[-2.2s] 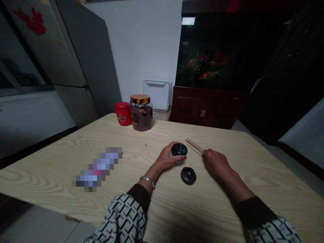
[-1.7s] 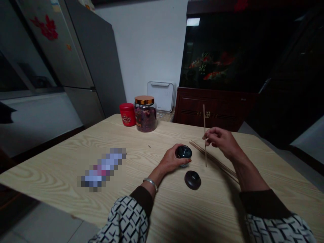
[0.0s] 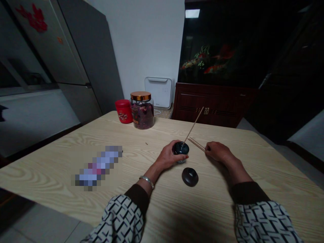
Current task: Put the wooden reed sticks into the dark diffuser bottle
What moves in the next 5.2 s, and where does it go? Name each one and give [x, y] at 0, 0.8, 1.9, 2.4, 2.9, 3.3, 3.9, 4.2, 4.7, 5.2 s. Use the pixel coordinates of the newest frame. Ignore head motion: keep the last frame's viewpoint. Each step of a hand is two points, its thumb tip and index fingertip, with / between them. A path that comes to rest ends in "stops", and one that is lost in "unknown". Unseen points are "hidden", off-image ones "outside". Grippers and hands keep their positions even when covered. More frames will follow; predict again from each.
wooden reed stick: [211, 153] [224, 116] [193, 122] [193, 122] [193, 122] [193, 122] [193, 122] [193, 122] hidden hidden
wooden reed stick: hidden hidden [210, 153] [209, 153] [209, 154] [209, 154] [227, 117] [220, 115] [196, 121] [196, 121]
right hand: [209, 152]/[208, 152] [222, 117]/[223, 120] [207, 150]/[207, 150] [207, 150]/[205, 150] [205, 151]/[205, 151] [205, 150]/[204, 151] [225, 118]/[226, 118] [215, 118]/[218, 119] [196, 135]/[197, 137] [208, 153]/[209, 153]

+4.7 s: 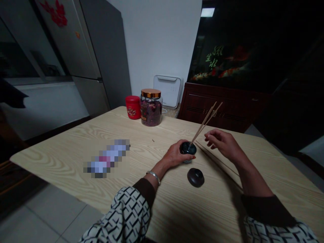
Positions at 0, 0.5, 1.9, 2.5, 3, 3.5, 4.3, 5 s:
wooden reed stick: hidden [218, 159] [208, 124] [208, 124] [208, 124] [208, 124] hidden hidden
wooden reed stick: hidden hidden hidden [215, 162] [231, 125] [224, 120] [208, 126] [208, 126]
wooden reed stick: hidden hidden hidden hidden [217, 166] [217, 166] [216, 164] [236, 117]
right hand: [205, 136]/[205, 138] [215, 156]/[216, 156] [201, 139]/[203, 140] [213, 159]/[212, 159] [226, 130]/[227, 129] [216, 126]/[219, 124] [214, 161]/[214, 160] [229, 123]/[233, 121]

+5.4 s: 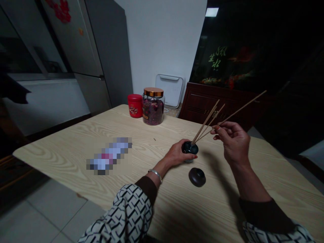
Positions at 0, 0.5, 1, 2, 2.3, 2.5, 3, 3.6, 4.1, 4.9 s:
dark glass diffuser bottle: [190, 151] [190, 151] [190, 150] [193, 138] [193, 138] [193, 138] [193, 138] [193, 137] [189, 149] [189, 150]
bunch of wooden reed sticks: hidden [206, 122] [206, 121] [211, 112] [211, 112] [211, 112] [211, 112] [210, 112] [212, 122] [222, 163]
left hand: [197, 158]/[192, 142] [196, 157]/[192, 142] [196, 157]/[192, 142] [186, 146]/[186, 135] [193, 113]/[191, 78] [187, 88]/[180, 52] [186, 133]/[187, 97] [181, 142]/[180, 137] [195, 159]/[192, 142] [195, 159]/[191, 144]
right hand: [215, 127]/[220, 125] [200, 137]/[201, 138] [195, 162]/[192, 147] [208, 141]/[208, 133] [274, 117]/[269, 77] outside [275, 121]/[267, 85] [189, 133]/[193, 128] [192, 135]/[187, 139] [225, 168]/[219, 166]

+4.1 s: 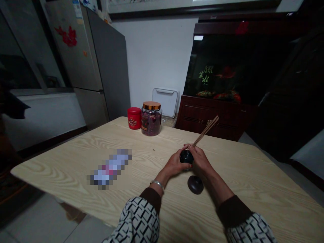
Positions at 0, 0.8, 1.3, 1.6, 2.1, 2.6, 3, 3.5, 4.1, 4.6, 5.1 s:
round dark brown lid: [195, 184] [195, 184] [195, 184] [196, 184] [200, 140] [191, 148] [189, 149] stops
bunch of wooden reed sticks: [205, 132] [216, 169] [217, 166] [217, 174] stops
right hand: [188, 145]/[185, 148] [221, 175]/[215, 173] [210, 168]/[207, 167] [199, 193]/[194, 171] [198, 143]/[201, 136] [190, 154]/[189, 141] [186, 156]/[189, 144] [196, 146]/[201, 136] [189, 155]/[188, 139] [187, 154]/[187, 148] [201, 157]/[199, 161]

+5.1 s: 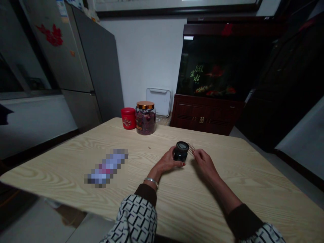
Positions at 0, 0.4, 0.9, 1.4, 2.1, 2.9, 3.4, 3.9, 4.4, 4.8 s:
round dark brown lid: [183, 146] [185, 147] [185, 147] [185, 147] [182, 146] [182, 145] [182, 145] [183, 146] [194, 139] [185, 178]
left hand: [185, 165]/[182, 148] [176, 147]/[166, 153] [172, 115]/[173, 140] [171, 136]/[169, 146] [187, 160]/[183, 149] [186, 161]/[182, 151] [185, 161]/[182, 151] [186, 161]/[182, 151] stops
right hand: [193, 150]/[192, 155] [209, 137]/[209, 154] [244, 115]/[230, 142] [199, 147]/[208, 155] [194, 154]/[199, 158] [180, 151]/[178, 138] [179, 149]/[182, 142] [181, 156]/[175, 139] [189, 144]/[193, 135] [183, 185]/[187, 172]

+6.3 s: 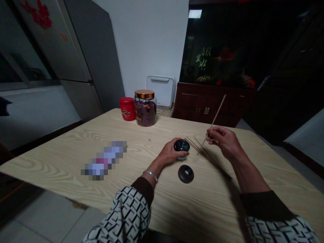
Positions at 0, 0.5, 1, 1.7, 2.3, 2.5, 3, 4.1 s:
wooden reed stick: [212, 124] [210, 111] [179, 122] stops
wooden reed stick: hidden hidden hidden [211, 153] [206, 115] [186, 122] [184, 121] [178, 121]
right hand: [208, 130]/[209, 133] [199, 122]/[201, 123] [189, 136]/[189, 138] [209, 150]/[210, 151] [200, 121]/[201, 123] [190, 129]/[192, 132] [185, 135]/[184, 135] [211, 124]/[213, 126]

